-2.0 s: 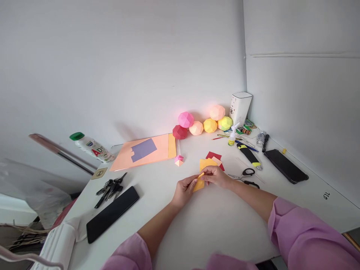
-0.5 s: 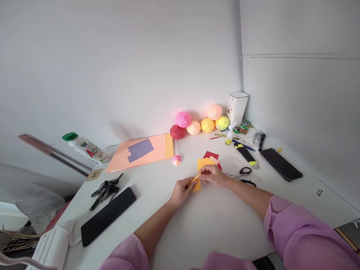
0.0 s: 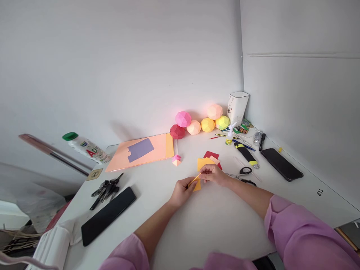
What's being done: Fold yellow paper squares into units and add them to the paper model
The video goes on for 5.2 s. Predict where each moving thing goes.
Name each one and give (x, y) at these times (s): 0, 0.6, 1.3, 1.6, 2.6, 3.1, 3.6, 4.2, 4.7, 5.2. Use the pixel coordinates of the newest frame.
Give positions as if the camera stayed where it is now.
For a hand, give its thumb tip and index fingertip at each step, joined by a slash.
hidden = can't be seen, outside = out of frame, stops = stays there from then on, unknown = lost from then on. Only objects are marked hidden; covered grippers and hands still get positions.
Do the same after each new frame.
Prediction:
left hand: (197, 182)/(201, 182) (197, 181)/(200, 183) (196, 179)/(196, 183) (195, 179)/(196, 181) (195, 179)/(196, 181) (195, 180)/(193, 182) (189, 177)/(189, 179) (196, 183)/(194, 186) (191, 178)/(189, 181) (193, 177)/(191, 180)
right hand: (200, 178)/(201, 176) (200, 175)/(201, 176) (200, 175)/(200, 177) (199, 177)/(196, 178) (198, 177)/(197, 179) (198, 180)/(196, 181) (198, 177)/(197, 179) (199, 181)/(200, 183) (201, 175)/(202, 175) (198, 179)/(199, 180)

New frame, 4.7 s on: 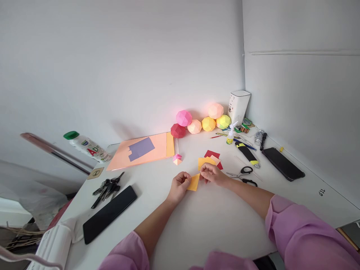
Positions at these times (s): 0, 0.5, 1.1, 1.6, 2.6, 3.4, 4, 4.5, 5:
left hand: (191, 178)/(189, 181) (193, 176)/(192, 180) (195, 176)/(194, 179) (195, 180)/(194, 183) (197, 182)/(194, 177) (197, 183)/(199, 173) (196, 181)/(201, 177) (197, 181)/(202, 181) (196, 180)/(201, 177)
right hand: (202, 174)/(203, 175) (199, 178)/(199, 180) (199, 175)/(199, 180) (200, 179)/(200, 182) (199, 179)/(206, 181) (198, 181)/(205, 182) (198, 179)/(202, 177) stops

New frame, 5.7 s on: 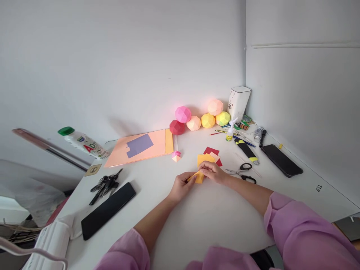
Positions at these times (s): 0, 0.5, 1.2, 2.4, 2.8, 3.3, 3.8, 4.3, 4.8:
left hand: (196, 177)/(199, 175) (196, 176)/(196, 173) (196, 175)/(195, 176) (194, 176)/(194, 179) (192, 176)/(191, 180) (195, 177)/(195, 179) (191, 176)/(191, 178) (195, 178)/(195, 181) (193, 175)/(191, 179)

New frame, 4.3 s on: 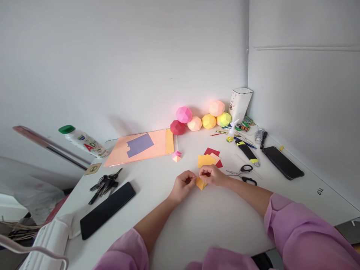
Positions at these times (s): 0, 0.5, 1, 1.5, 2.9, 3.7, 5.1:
small yellow origami paper square: (200, 183) (198, 179) (198, 176) (196, 177) stops
left hand: (196, 178)/(195, 181) (193, 176)/(192, 180) (188, 170)/(187, 173) (190, 172)/(186, 170) (195, 178)/(196, 172) (195, 178)/(196, 173) (195, 175)/(193, 171)
right hand: (201, 178)/(203, 179) (200, 173)/(200, 172) (200, 170)/(202, 171) (199, 171)/(199, 172) (198, 176)/(196, 175) stops

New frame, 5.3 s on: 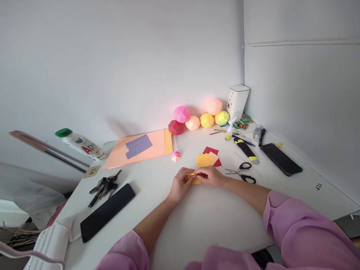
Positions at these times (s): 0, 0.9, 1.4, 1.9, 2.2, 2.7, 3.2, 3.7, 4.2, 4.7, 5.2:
left hand: (195, 176)/(195, 172) (193, 175)/(194, 176) (193, 177)/(195, 177) (194, 176)/(195, 178) (194, 176)/(195, 178) (194, 177)/(195, 179) (194, 176)/(194, 179) (196, 177)/(190, 183) (193, 174)/(184, 185) (194, 175)/(186, 185) (195, 176)/(193, 180)

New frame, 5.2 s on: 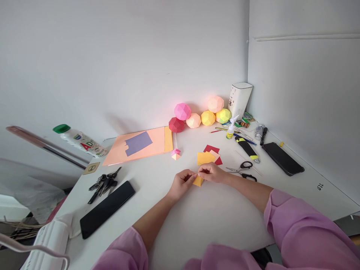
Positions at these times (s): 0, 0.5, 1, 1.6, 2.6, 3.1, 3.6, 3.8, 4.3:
small yellow origami paper square: (197, 181) (193, 170) (194, 172) stops
left hand: (195, 174)/(194, 179) (190, 170)/(189, 175) (192, 172)/(190, 166) (194, 175)/(194, 165) (195, 175)/(196, 168) stops
right hand: (198, 175)/(201, 177) (198, 170)/(202, 173) (198, 171)/(198, 173) (199, 171)/(196, 167) (198, 172)/(195, 170) stops

